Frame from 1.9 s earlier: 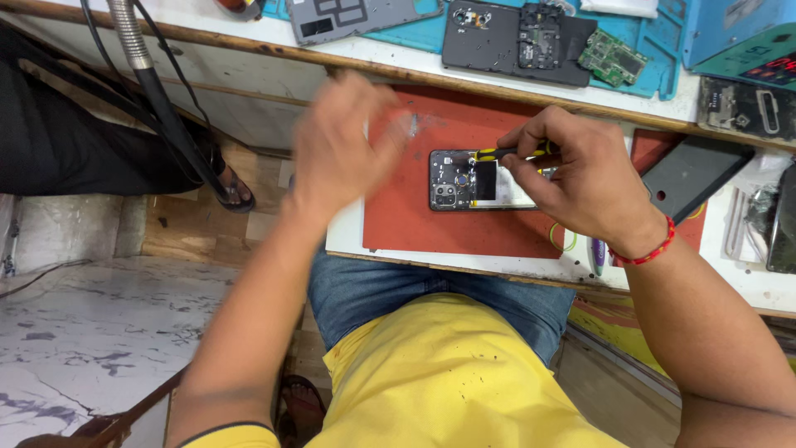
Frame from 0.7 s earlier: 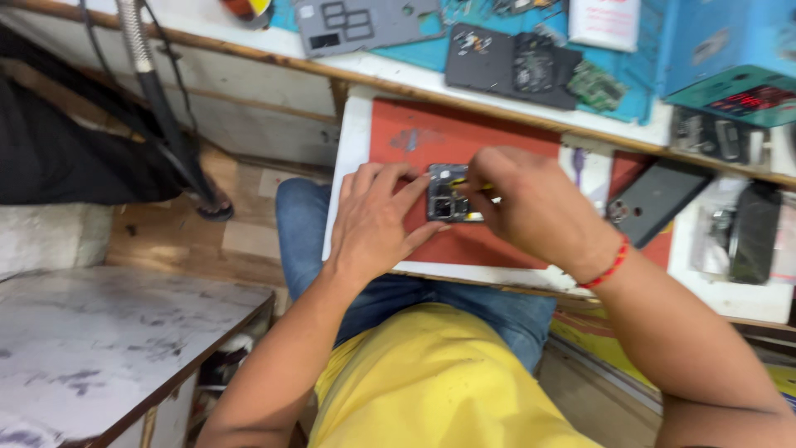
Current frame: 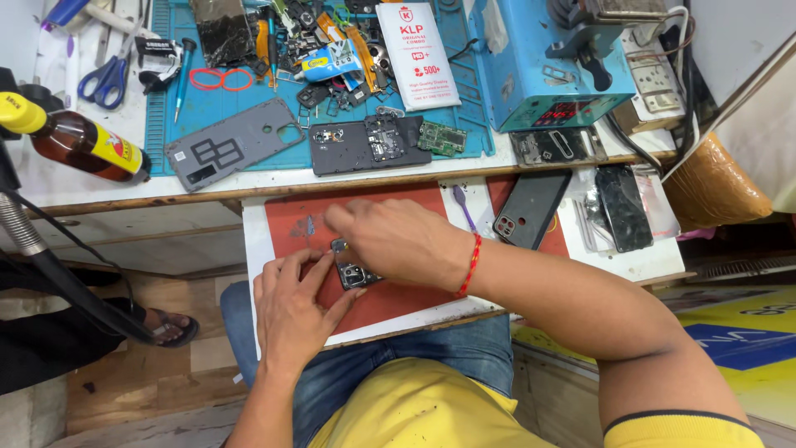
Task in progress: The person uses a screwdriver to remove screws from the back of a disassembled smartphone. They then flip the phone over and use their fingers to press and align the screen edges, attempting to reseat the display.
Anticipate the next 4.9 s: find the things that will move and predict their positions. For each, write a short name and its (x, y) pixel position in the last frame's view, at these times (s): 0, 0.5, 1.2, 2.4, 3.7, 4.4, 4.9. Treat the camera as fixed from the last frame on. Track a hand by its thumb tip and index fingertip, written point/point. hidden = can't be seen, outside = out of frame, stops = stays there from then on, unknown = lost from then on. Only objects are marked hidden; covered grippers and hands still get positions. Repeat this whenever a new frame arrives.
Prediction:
yellow and black screwdriver: hidden hidden (368, 228) (395, 226) (448, 220) (438, 230) (417, 239)
opened smartphone with exposed battery: (363, 265) (368, 258) (387, 253) (389, 250) (397, 246) (401, 248) (393, 242)
left hand: (357, 294)/(331, 255) (360, 281)/(335, 250) (345, 260)/(342, 254) (360, 257)/(350, 245) (360, 249)/(360, 247) (241, 152)/(241, 149) (367, 271)/(340, 234)
right hand: (347, 253)/(350, 229) (346, 238)/(348, 210) (372, 236)/(371, 220) (397, 235)/(411, 219) (448, 221)/(465, 214) (440, 234)/(455, 230) (416, 245)/(431, 236)

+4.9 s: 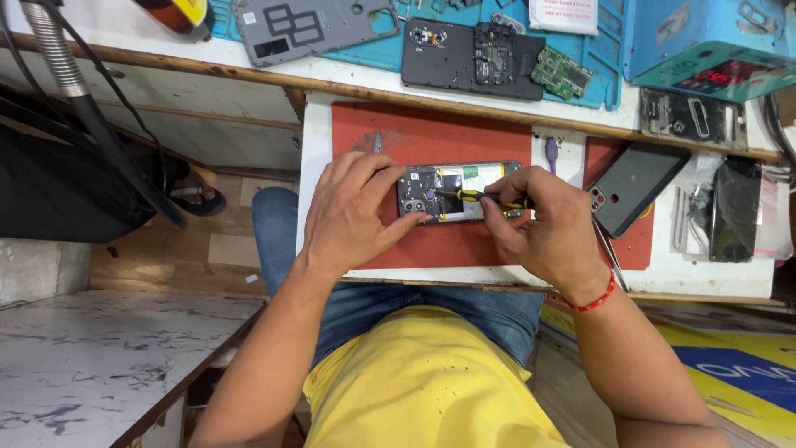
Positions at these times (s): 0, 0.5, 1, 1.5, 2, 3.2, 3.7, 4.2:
yellow and black screwdriver: (490, 198) (487, 200) (484, 199) (481, 200) (450, 184) (455, 180) (450, 175) (440, 185)
left hand: (422, 218)/(403, 169) (421, 220)/(403, 174) (419, 221)/(403, 175) (420, 222)/(402, 176) (419, 235)/(408, 178) stops
right hand: (486, 203)/(510, 198) (481, 203)/(499, 197) (477, 203)/(498, 198) (475, 204)/(495, 198) (452, 197)/(468, 179) (461, 184)/(463, 170) (450, 195)/(469, 163) (466, 194)/(454, 184)

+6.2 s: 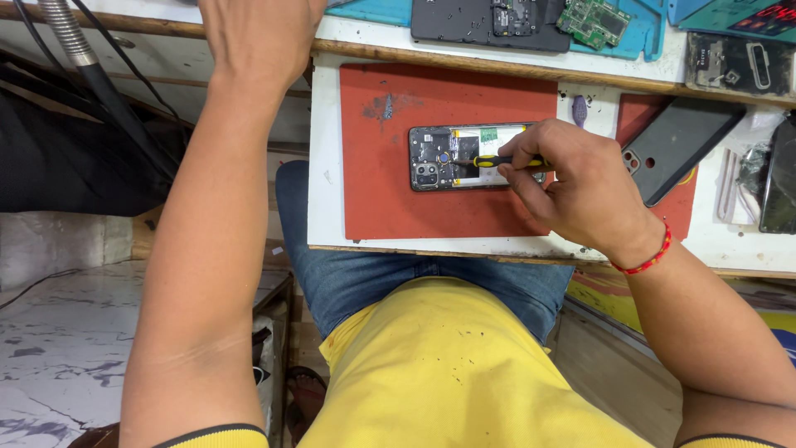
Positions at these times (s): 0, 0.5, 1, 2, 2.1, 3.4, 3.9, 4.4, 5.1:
yellow and black screwdriver: (504, 161) (477, 153) (479, 147) (478, 153) (475, 153) (505, 174) (501, 175) (482, 173) (471, 174)
right hand: (504, 173)/(522, 163) (494, 168)/(489, 152) (481, 160)/(484, 146) (486, 163)/(483, 150) (490, 161)/(484, 147) (515, 184)/(517, 174) (511, 185)/(517, 175) (498, 184)/(505, 171) (489, 190)/(487, 174)

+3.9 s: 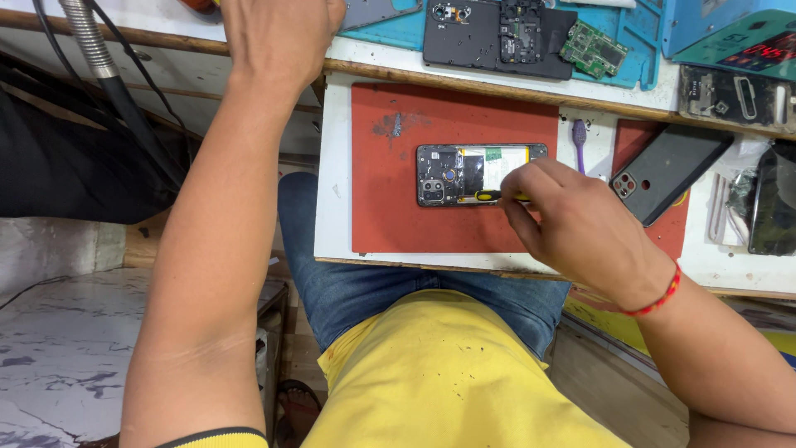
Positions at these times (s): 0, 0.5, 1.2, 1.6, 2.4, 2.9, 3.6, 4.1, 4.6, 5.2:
yellow and black screwdriver: (500, 195) (481, 193) (471, 193) (475, 193) (524, 184) (544, 180) (533, 182) (561, 173) (485, 156) (465, 171)
opened smartphone with exposed battery: (480, 174) (480, 174) (464, 175) (465, 179) (481, 177) (482, 178) (481, 176) (482, 176) (470, 176) (468, 181)
right hand: (509, 205)/(515, 196) (497, 204)/(503, 191) (489, 210)/(486, 194) (487, 203)/(486, 183) (526, 199)/(532, 179) (538, 191)/(556, 172) (537, 193)/(553, 183) (564, 180)/(598, 163) (475, 159)/(527, 148) (461, 181)/(493, 162)

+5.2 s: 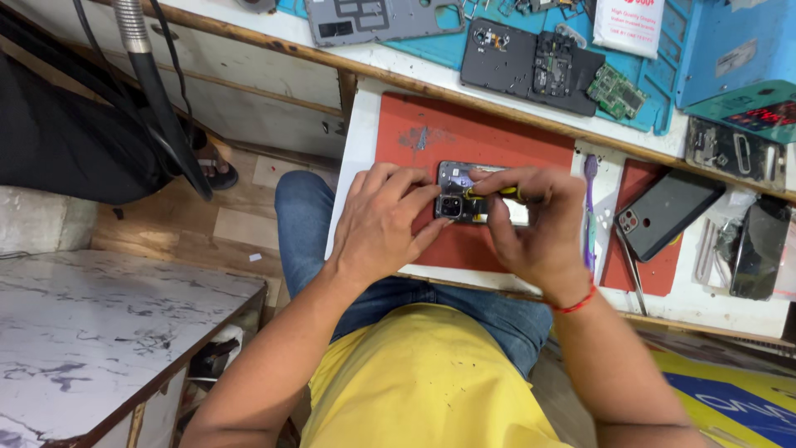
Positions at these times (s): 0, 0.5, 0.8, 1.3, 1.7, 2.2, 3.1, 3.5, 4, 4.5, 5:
yellow and black screwdriver: (495, 190) (483, 178) (475, 184) (481, 180) (517, 172) (545, 187) (511, 222) (483, 222) (484, 218) (489, 212) (491, 202)
left hand: (441, 224)/(438, 189) (447, 224)/(442, 189) (448, 224)/(441, 191) (448, 222)/(441, 188) (443, 189)/(444, 183) (437, 181)/(435, 185) (423, 114)/(416, 104) (367, 19)/(355, 32) (383, 45)/(362, 33) (446, 229)/(454, 176) (445, 219)/(446, 191)
right hand: (488, 200)/(526, 185) (480, 193)/(491, 157) (481, 193)/(494, 170) (482, 190)/(495, 161) (516, 181)/(524, 163) (543, 198)/(558, 180) (516, 232)/(526, 224) (496, 244)/(501, 231) (501, 228)/(497, 215) (499, 224)/(501, 206) (494, 215)/(496, 193)

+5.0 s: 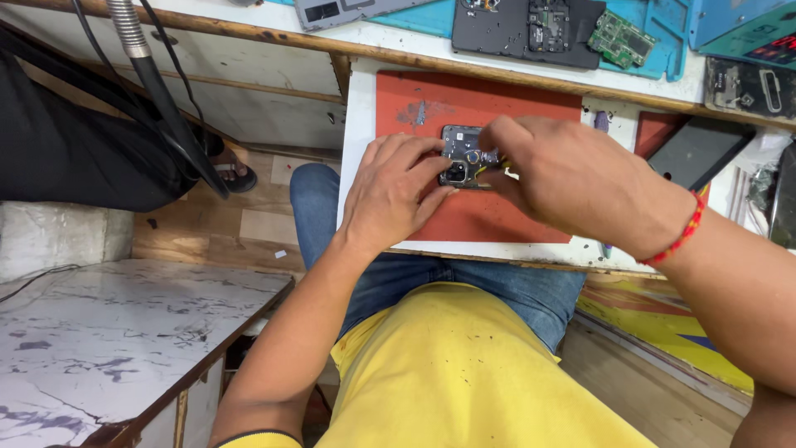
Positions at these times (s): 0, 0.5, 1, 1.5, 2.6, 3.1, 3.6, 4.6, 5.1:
yellow and black screwdriver: (490, 168) (491, 172) (514, 163) (536, 172) (543, 176) (540, 172) (526, 157) (491, 155) (476, 142)
opened smartphone with exposed battery: (481, 157) (482, 162) (491, 156) (497, 158) (501, 158) (496, 158) (496, 158) (489, 161) (484, 159)
left hand: (448, 193)/(446, 164) (447, 196)/(448, 176) (439, 192)/(447, 182) (441, 189)/(440, 193) (461, 182)/(454, 178) (356, 3)/(345, 20) (355, 19)/(354, 9) (446, 191)/(437, 167) (445, 189)/(439, 165)
right hand: (495, 181)/(495, 158) (495, 182)/(494, 163) (518, 175)/(520, 155) (536, 181)/(553, 167) (539, 182)/(568, 180) (534, 175)/(563, 173) (528, 164)/(557, 159) (488, 160)/(512, 149) (471, 148)/(483, 132)

